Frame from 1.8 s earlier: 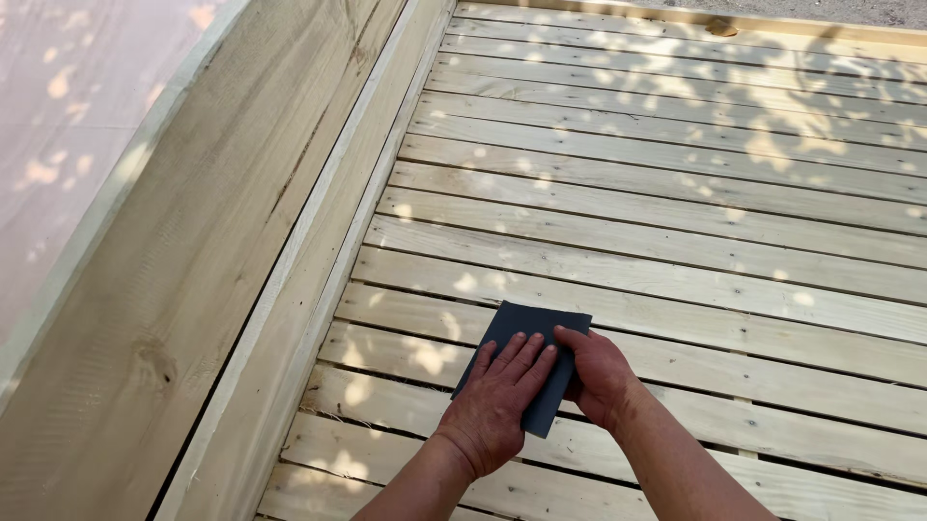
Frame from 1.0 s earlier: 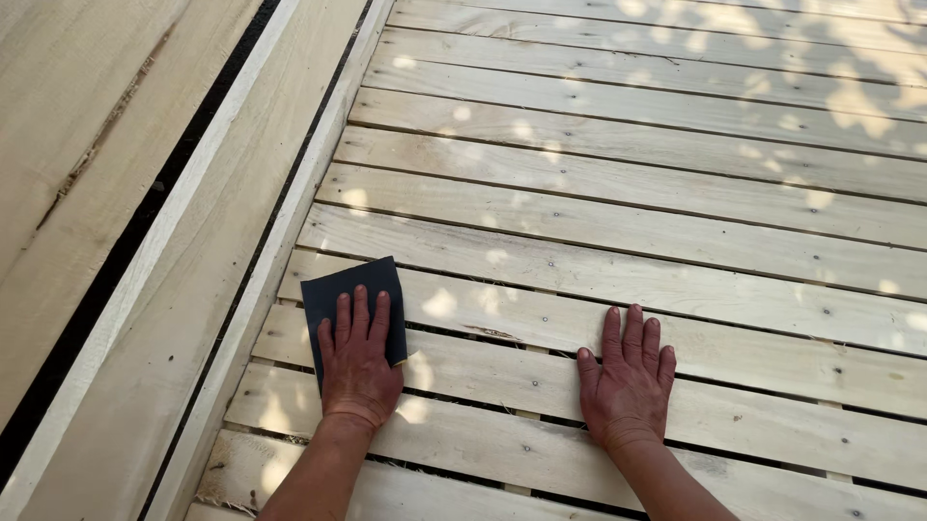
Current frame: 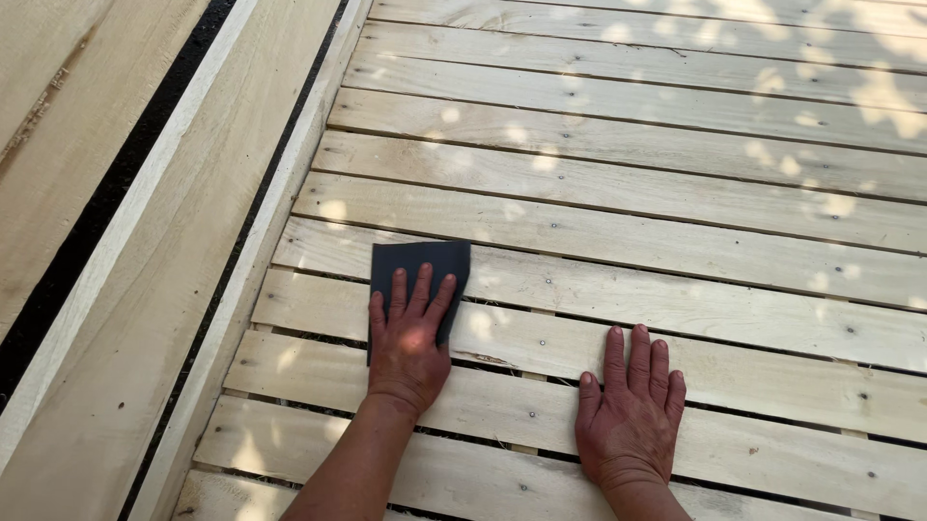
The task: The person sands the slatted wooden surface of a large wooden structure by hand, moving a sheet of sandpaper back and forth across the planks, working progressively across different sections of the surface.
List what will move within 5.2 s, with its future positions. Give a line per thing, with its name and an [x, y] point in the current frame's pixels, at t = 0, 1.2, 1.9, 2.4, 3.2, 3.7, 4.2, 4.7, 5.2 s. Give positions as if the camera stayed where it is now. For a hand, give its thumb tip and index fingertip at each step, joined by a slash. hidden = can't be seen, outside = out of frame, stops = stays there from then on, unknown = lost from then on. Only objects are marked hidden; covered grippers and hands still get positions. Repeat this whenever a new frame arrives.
folded dark gray sandpaper sheet: [417, 300] [311, 233] [445, 255] [565, 278] [378, 233] [470, 247] [541, 260] [550, 255] [436, 229]
left hand: [447, 335]/[455, 275] [365, 258]/[345, 210] [473, 288]/[468, 230] [561, 345]/[556, 262] [374, 273]/[384, 217] [454, 281]/[484, 232] [528, 293]/[551, 243] [544, 286]/[561, 238] [453, 263]/[448, 213]
right hand: [586, 374]/[618, 330] [581, 324]/[623, 285] [586, 317]/[629, 280] [573, 277]/[568, 256] [609, 310]/[647, 272] stops

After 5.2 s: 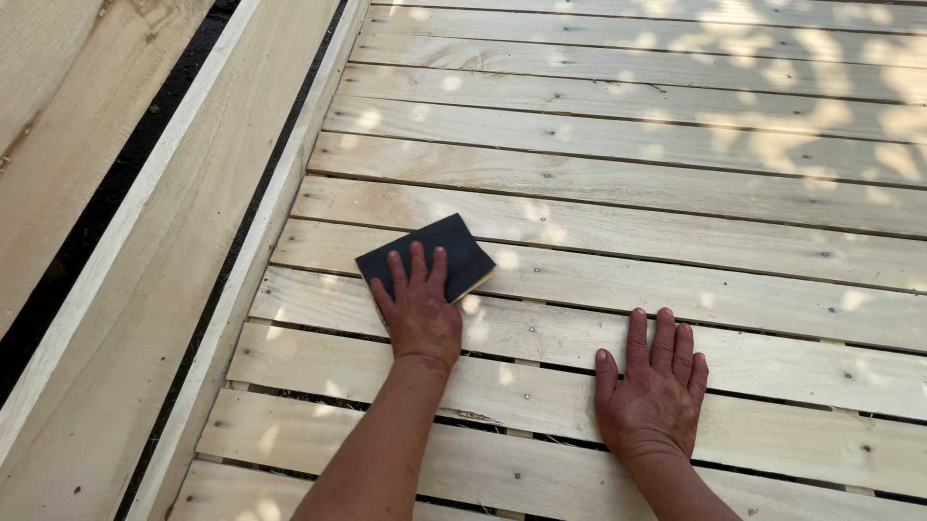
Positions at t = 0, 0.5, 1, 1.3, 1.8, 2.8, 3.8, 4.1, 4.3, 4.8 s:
folded dark gray sandpaper sheet: [426, 269] [328, 257] [367, 286] [511, 322] [335, 303] [323, 265] [501, 307] [395, 299] [513, 327] [541, 330]
left hand: [444, 303]/[438, 252] [353, 285]/[345, 239] [368, 317]/[382, 264] [518, 357]/[519, 305] [351, 331]/[343, 275] [362, 297]/[350, 243] [489, 344]/[520, 299] [417, 337]/[411, 280] [500, 364]/[525, 309] [526, 365]/[551, 318]

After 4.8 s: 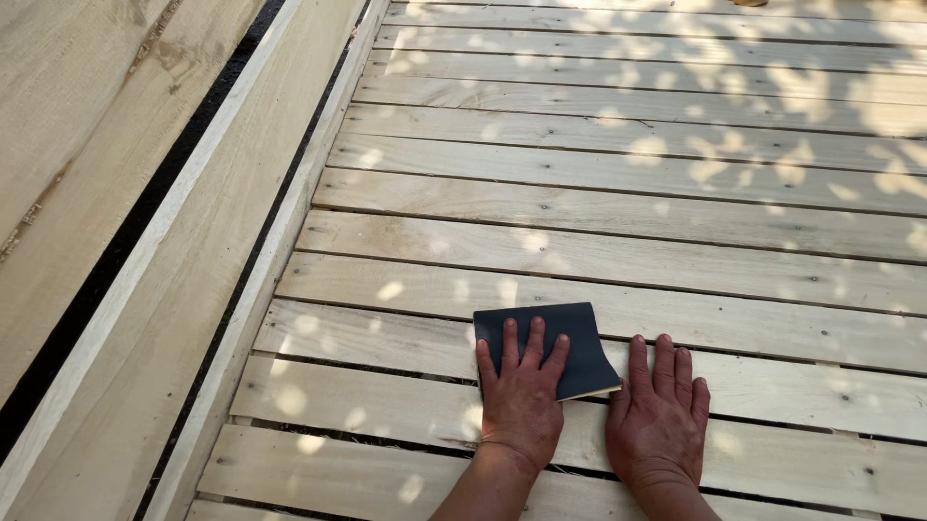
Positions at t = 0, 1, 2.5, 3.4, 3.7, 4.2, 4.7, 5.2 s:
folded dark gray sandpaper sheet: [543, 355] [555, 319] [559, 338] [537, 351] [440, 336] [498, 364] [543, 391] [499, 400]
left hand: [530, 390]/[553, 342] [560, 354]/[569, 301] [555, 370]/[585, 323] [554, 383]/[553, 332] [449, 366]/[460, 316] [494, 395]/[519, 348] [537, 422]/[555, 370] [508, 438]/[517, 380]
right hand: [618, 377]/[641, 337] [728, 395]/[756, 358] [698, 402]/[737, 364] [705, 397]/[740, 362] [712, 397]/[746, 360] [717, 392]/[750, 356] [725, 384]/[755, 349] [630, 397]/[672, 364]

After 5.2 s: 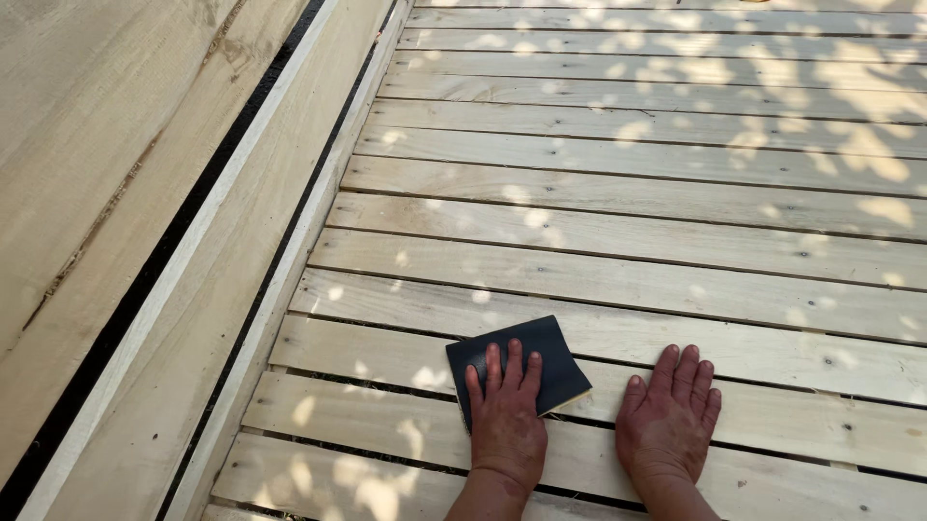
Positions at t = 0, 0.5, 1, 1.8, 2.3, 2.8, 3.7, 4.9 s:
folded dark gray sandpaper sheet: [514, 375] [454, 363] [373, 356] [535, 367] [530, 363] [517, 358] [517, 371] [531, 348]
left hand: [522, 410]/[531, 357] [469, 398]/[470, 344] [407, 380]/[394, 326] [530, 393]/[549, 351] [535, 396]/[544, 346] [540, 395]/[535, 337] [550, 397]/[537, 344] [564, 371]/[561, 320]
right hand: [640, 375]/[682, 344] [594, 389]/[627, 352] [598, 389]/[632, 354] [599, 395]/[625, 356] [594, 391]/[618, 355] [608, 393]/[619, 351] [831, 417]/[844, 377] [825, 424]/[840, 384]

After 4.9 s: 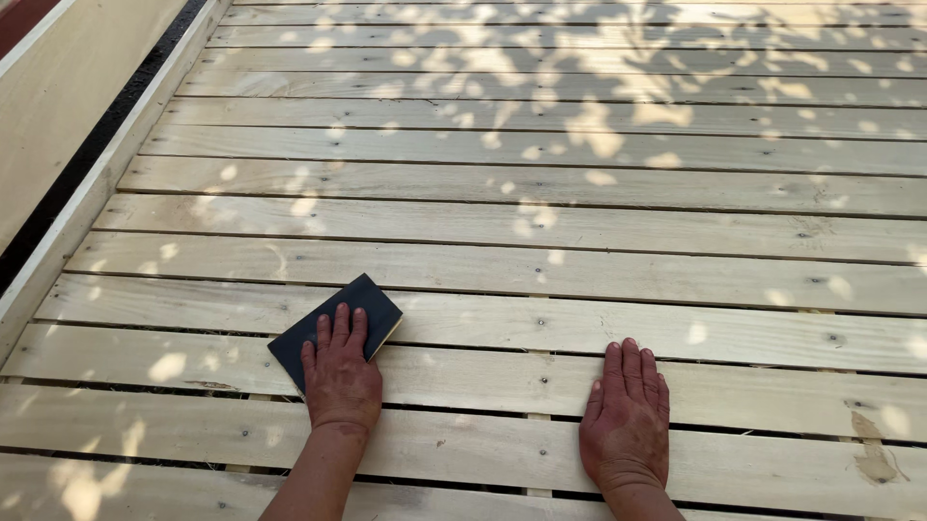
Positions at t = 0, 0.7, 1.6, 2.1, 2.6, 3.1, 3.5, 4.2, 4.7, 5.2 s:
folded dark gray sandpaper sheet: [335, 334] [370, 327] [372, 290] [511, 268] [566, 261] [476, 250] [388, 240] [332, 269] [398, 246] [582, 275]
left hand: [369, 354]/[369, 305] [408, 348]/[388, 299] [394, 317]/[392, 268] [517, 295]/[535, 255] [578, 291]/[585, 252] [499, 272]/[494, 228] [404, 265]/[412, 227] [366, 278]/[355, 238] [416, 271]/[417, 225] [589, 319]/[597, 265]
right hand: [600, 381]/[617, 343] [587, 376]/[621, 335] [597, 305]/[636, 272] [599, 310]/[636, 276] [598, 319]/[637, 282] [596, 324]/[635, 290] [597, 325]/[636, 289] [596, 327]/[635, 292] [596, 327]/[633, 292] [593, 333]/[634, 296]

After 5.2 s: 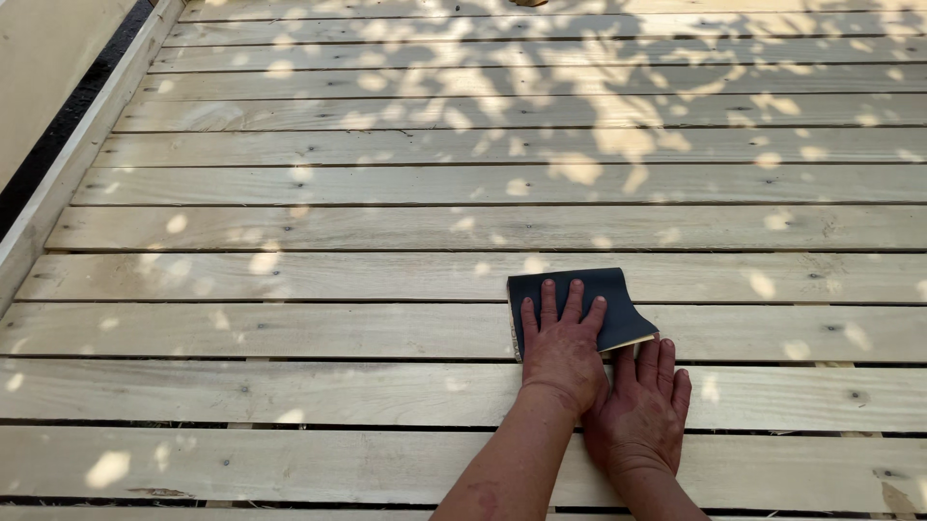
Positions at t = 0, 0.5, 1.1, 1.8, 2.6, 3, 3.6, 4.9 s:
folded dark gray sandpaper sheet: [577, 313] [498, 308] [573, 311] [701, 299] [573, 268] [674, 293] [682, 315] [562, 332]
left hand: [587, 362]/[592, 301] [528, 328]/[510, 281] [592, 340]/[587, 284] [728, 342]/[721, 282] [590, 290]/[601, 247] [699, 327]/[696, 274] [710, 342]/[705, 291] [584, 358]/[586, 307]
right hand: [591, 374]/[633, 332] [591, 360]/[630, 323] [754, 351]/[790, 317] [720, 365]/[770, 317] [730, 361]/[770, 326] [722, 356]/[779, 314] [728, 356]/[771, 312] [731, 350]/[761, 314]

